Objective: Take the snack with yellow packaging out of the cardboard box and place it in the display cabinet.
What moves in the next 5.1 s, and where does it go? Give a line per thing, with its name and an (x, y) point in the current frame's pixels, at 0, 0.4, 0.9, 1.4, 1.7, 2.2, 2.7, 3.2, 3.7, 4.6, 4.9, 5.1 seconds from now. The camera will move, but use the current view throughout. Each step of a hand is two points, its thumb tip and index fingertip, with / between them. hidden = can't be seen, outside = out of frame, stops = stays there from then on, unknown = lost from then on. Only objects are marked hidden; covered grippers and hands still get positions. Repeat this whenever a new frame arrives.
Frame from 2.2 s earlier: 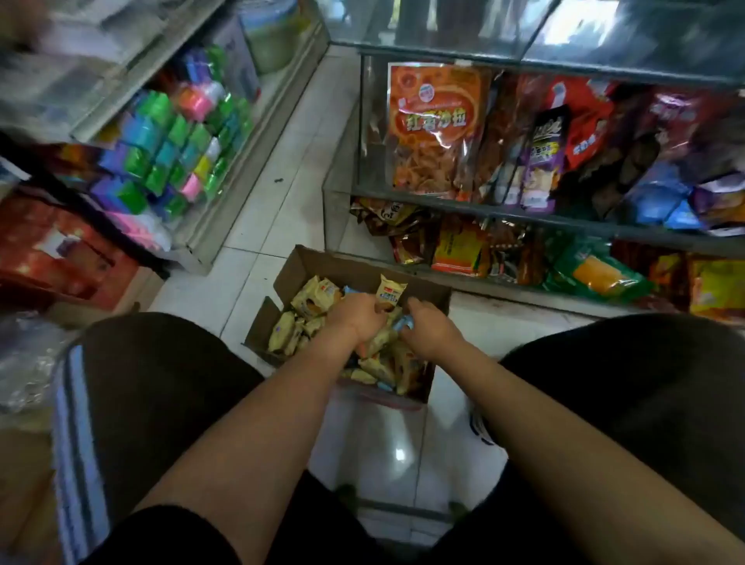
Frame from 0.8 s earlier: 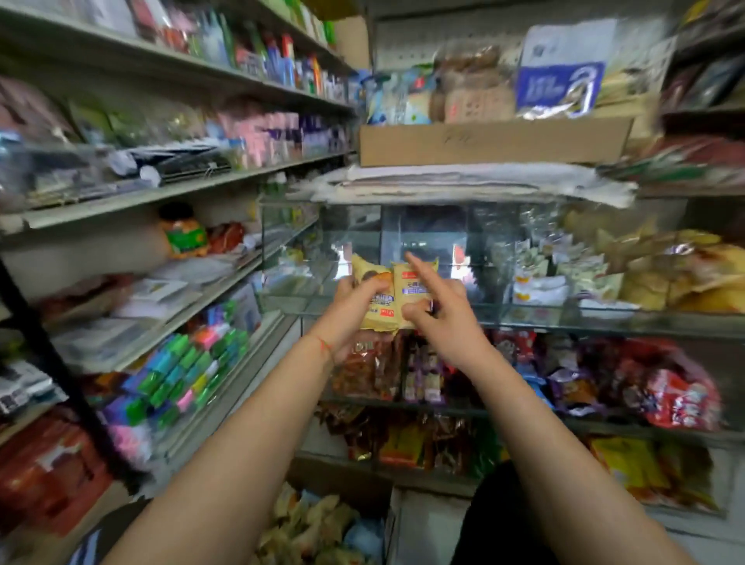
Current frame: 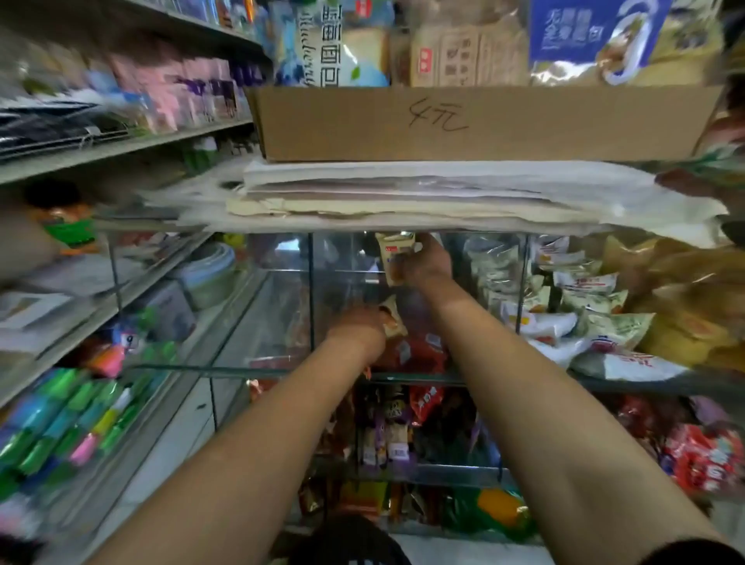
yellow snack packet: (396, 255) (365, 265) (356, 274) (353, 272) (352, 274) (353, 266) (350, 267) (344, 268) (351, 268) (330, 295) stops
yellow snack packet: (391, 317) (392, 319) (390, 325) (388, 330) (387, 329) (389, 328) (387, 325) (388, 325) (390, 325) (395, 314) (397, 348) (398, 353)
left hand: (373, 332)/(368, 306) (386, 329)/(374, 309) (390, 333)/(375, 322) (397, 353)/(376, 323) (390, 349)/(377, 312) (390, 346)/(380, 305) (392, 347)/(381, 305) (391, 345)/(380, 308) (397, 351)/(382, 309) (409, 341)/(390, 333) (416, 368)/(374, 382) (413, 369)/(376, 379)
right hand: (394, 258)/(407, 246) (372, 270)/(383, 259) (367, 281)/(363, 273) (370, 286)/(362, 272) (368, 267)/(375, 261) (374, 284)/(356, 257) (363, 273)/(366, 263) (362, 281)/(364, 256) (373, 278)/(371, 256) (390, 294)/(396, 299) (405, 319)/(411, 305) (407, 347)/(381, 336)

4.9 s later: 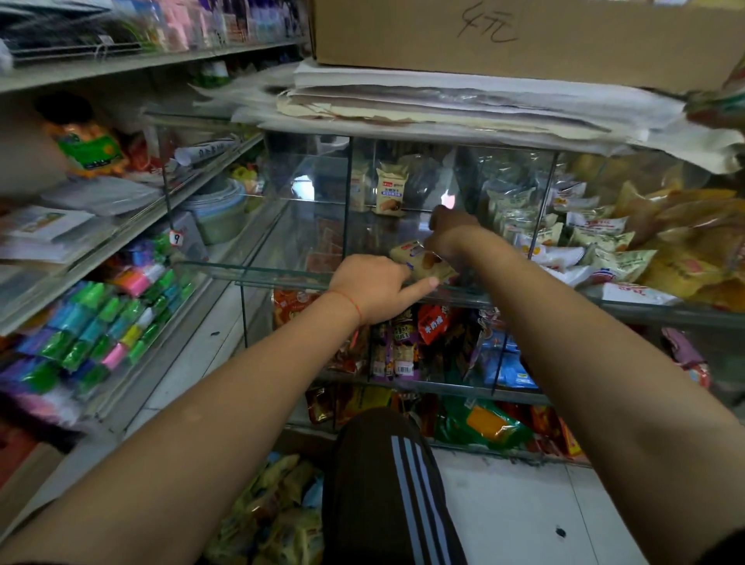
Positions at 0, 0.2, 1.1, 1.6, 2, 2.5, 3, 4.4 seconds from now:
yellow snack packet: (421, 261) (421, 266) (384, 196) (387, 203) stops
left hand: (438, 278)/(396, 291) (435, 279)/(398, 290) (435, 284)/(404, 286) (438, 284)/(402, 288) (435, 282)/(400, 288) (433, 280)/(406, 281) (258, 442)/(251, 445) (200, 392)/(230, 398)
right hand: (426, 242)/(432, 232) (426, 267)/(402, 256) (385, 210)/(377, 202) (389, 225)/(374, 213) (395, 228)/(376, 211) (385, 208)/(375, 214) (278, 419)/(276, 411) (214, 370)/(247, 366)

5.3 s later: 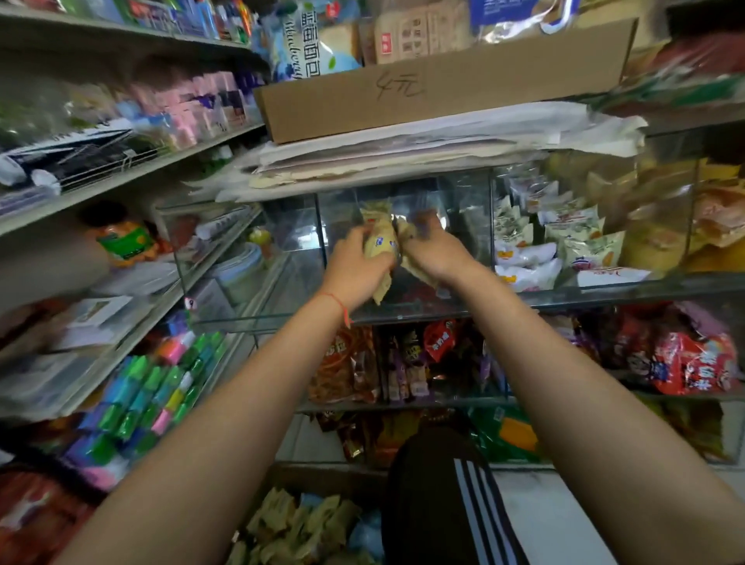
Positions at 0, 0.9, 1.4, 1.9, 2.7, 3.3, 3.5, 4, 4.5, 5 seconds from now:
yellow snack packet: (413, 252) (412, 275) (387, 208) (378, 219) (375, 211) (356, 213) stops
yellow snack packet: (380, 248) (394, 288) (402, 290) (398, 280) (399, 286) (413, 277) (413, 277) (420, 280) (422, 283) (399, 224)
left hand: (393, 253)/(375, 227) (390, 271)/(385, 279) (400, 279)/(393, 276) (398, 280)/(392, 273) (394, 267)/(386, 283) (422, 286)/(392, 306) stops
right hand: (403, 238)/(416, 219) (422, 278)/(406, 261) (397, 244)/(403, 229) (397, 253)/(396, 237) (393, 248)/(392, 238) (420, 246)/(396, 225) (406, 266)/(406, 247) (421, 269)/(406, 246) (417, 276)/(407, 279) (400, 240)/(398, 230)

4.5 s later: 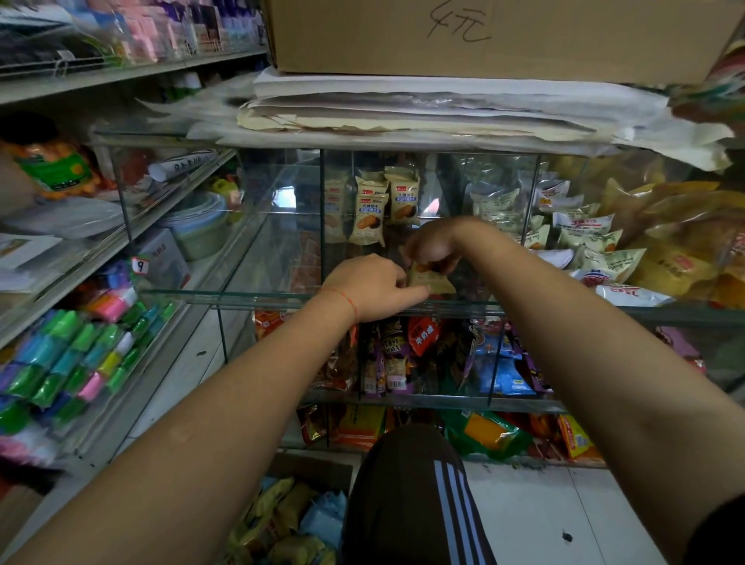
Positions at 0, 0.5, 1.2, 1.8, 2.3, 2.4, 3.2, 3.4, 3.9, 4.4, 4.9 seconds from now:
yellow snack packet: (428, 277) (404, 202) (398, 202) (405, 212) stops
yellow snack packet: hidden hidden hidden hidden hidden hidden (267, 549) (246, 502) (246, 498) (227, 548) (236, 544)
yellow snack packet: hidden hidden hidden hidden hidden hidden (254, 554) (229, 521) (198, 508) (170, 544) (190, 539)
left hand: (431, 282)/(394, 300) (434, 281)/(393, 299) (430, 280)/(391, 297) (281, 448)/(275, 456) outside/(236, 564) outside outside/(251, 543) (238, 526)/(229, 512) (198, 527)/(210, 517) (193, 553)/(202, 535) (193, 536)/(246, 520)
right hand: (418, 266)/(405, 267) (400, 221)/(398, 208) (394, 227)/(390, 193) (291, 434)/(293, 424) (276, 559)/(276, 533) outside/(279, 540) (262, 533)/(265, 526) (263, 492)/(246, 494) (266, 480)/(248, 476) (254, 507)/(259, 493) (259, 497)/(254, 491)

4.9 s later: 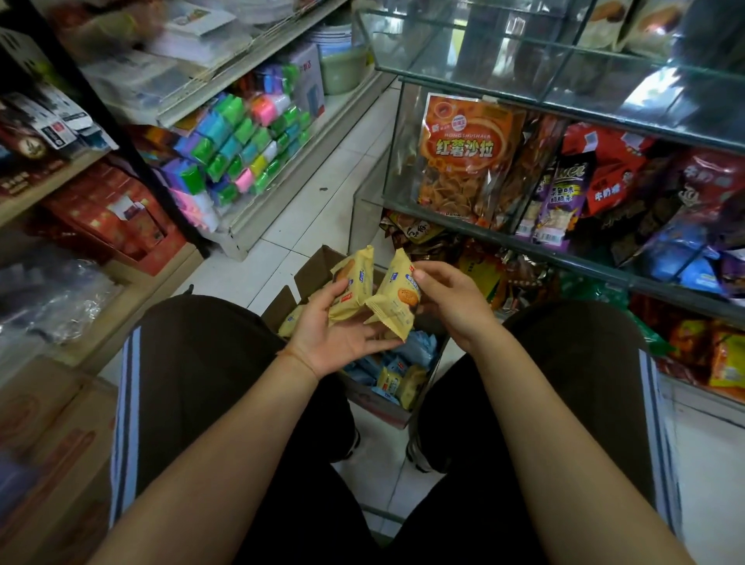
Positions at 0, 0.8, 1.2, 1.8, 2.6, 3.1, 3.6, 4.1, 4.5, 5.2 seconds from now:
yellow snack packet: (397, 295) (415, 249) outside outside outside outside outside stops
yellow snack packet: (352, 284) (368, 231) outside (636, 64) (646, 59) (657, 36) (666, 32) outside outside outside
left hand: (356, 281)/(395, 291) (377, 227)/(401, 233) outside (634, 62)/(614, 87) (637, 57)/(616, 77) (660, 21)/(633, 45) (683, 11)/outside outside outside outside
right hand: (414, 273)/(408, 270) (401, 258)/(395, 243) outside outside (700, 32)/(715, 7) (687, 31)/(712, 10) (699, 19)/outside outside outside outside

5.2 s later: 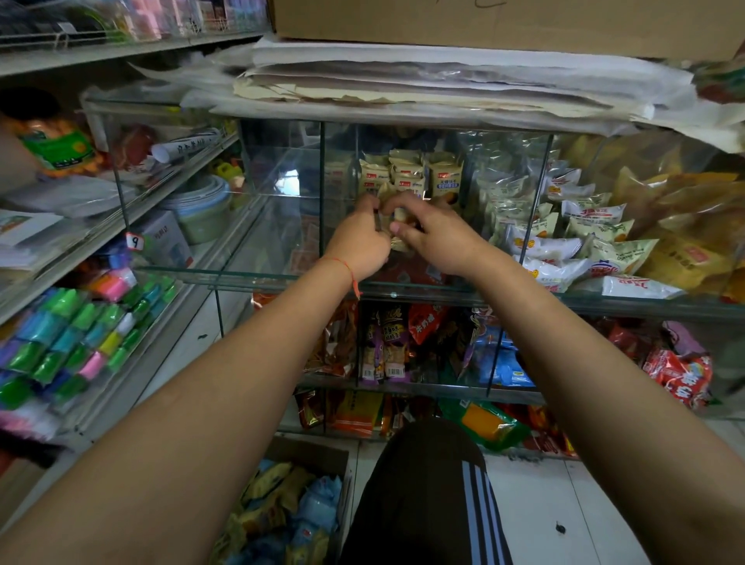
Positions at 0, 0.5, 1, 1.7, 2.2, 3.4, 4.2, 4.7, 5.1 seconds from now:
yellow snack packet: (398, 226) (456, 182) (446, 193) hidden hidden hidden hidden (445, 215) (445, 215)
yellow snack packet: hidden hidden hidden hidden hidden (218, 512) (187, 448) (220, 334) (386, 261)
yellow snack packet: hidden hidden hidden hidden hidden (250, 526) (248, 444) (288, 325) (444, 228)
left hand: (388, 226)/(381, 204) (379, 244)/(384, 236) (383, 234)/(382, 231) (400, 260)/(392, 270) (249, 513)/(238, 519) (234, 519)/(207, 521) (180, 428)/(216, 451) (190, 309)/(271, 302) (423, 276)/(399, 258)
right hand: (395, 224)/(388, 211) (440, 188)/(456, 177) (405, 216)/(423, 208) (413, 184)/(420, 180) (285, 465)/(290, 454) (256, 532)/(256, 509) (247, 441)/(247, 424) (313, 347)/(275, 316) (446, 259)/(411, 231)

